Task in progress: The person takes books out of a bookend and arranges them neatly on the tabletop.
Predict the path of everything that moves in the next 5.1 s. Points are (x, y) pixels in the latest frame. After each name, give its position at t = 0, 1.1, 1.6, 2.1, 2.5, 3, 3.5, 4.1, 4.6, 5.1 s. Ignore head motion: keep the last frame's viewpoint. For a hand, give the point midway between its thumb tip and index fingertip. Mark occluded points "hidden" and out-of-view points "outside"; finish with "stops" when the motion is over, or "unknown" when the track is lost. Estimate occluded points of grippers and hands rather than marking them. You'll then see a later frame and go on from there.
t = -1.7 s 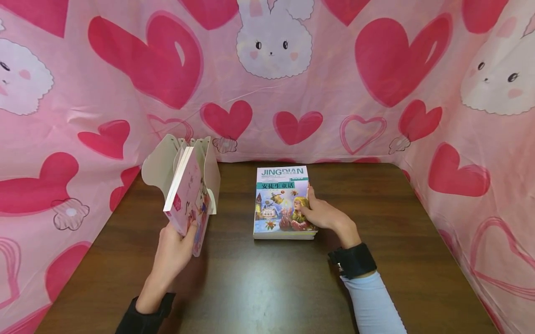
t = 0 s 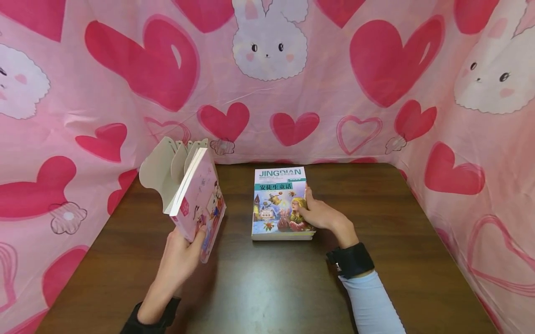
pink illustrated storybook: (199, 200) (215, 191) (221, 191) (222, 187) (225, 186) (227, 184) (235, 185) (246, 188) (252, 184) (252, 181)
left hand: (202, 218) (212, 204) (216, 202) (216, 199) (219, 198) (217, 195) (223, 194) (233, 193) (230, 186) (232, 184)
right hand: (302, 198) (302, 198) (303, 198) (302, 197) (302, 197) (294, 190) (278, 187) (268, 188) (275, 183) (278, 181)

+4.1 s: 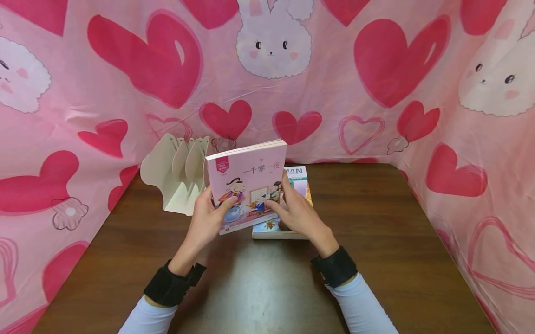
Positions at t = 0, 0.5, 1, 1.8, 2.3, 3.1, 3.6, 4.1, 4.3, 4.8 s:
pink illustrated storybook: (247, 186) (254, 182) (254, 180) (258, 181) (258, 181) (261, 183) (263, 184) (267, 187) (269, 188) (272, 189)
left hand: (235, 191) (232, 184) (234, 182) (232, 182) (232, 184) (234, 184) (236, 185) (240, 186) (242, 186) (246, 188)
right hand: (270, 186) (277, 182) (281, 180) (282, 181) (280, 183) (281, 184) (284, 187) (287, 188) (288, 188) (292, 191)

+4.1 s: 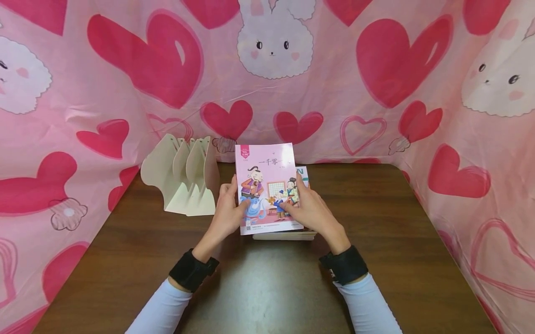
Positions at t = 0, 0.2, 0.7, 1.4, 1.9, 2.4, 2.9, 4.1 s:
pink illustrated storybook: (268, 187) (270, 188) (273, 190) (279, 193) (281, 194) (283, 195) stops
left hand: (241, 187) (243, 187) (247, 189) (254, 191) (257, 192) (260, 195) (262, 200) (262, 202)
right hand: (288, 189) (289, 189) (293, 192) (296, 194) (298, 196) (299, 197) (302, 199) (303, 204)

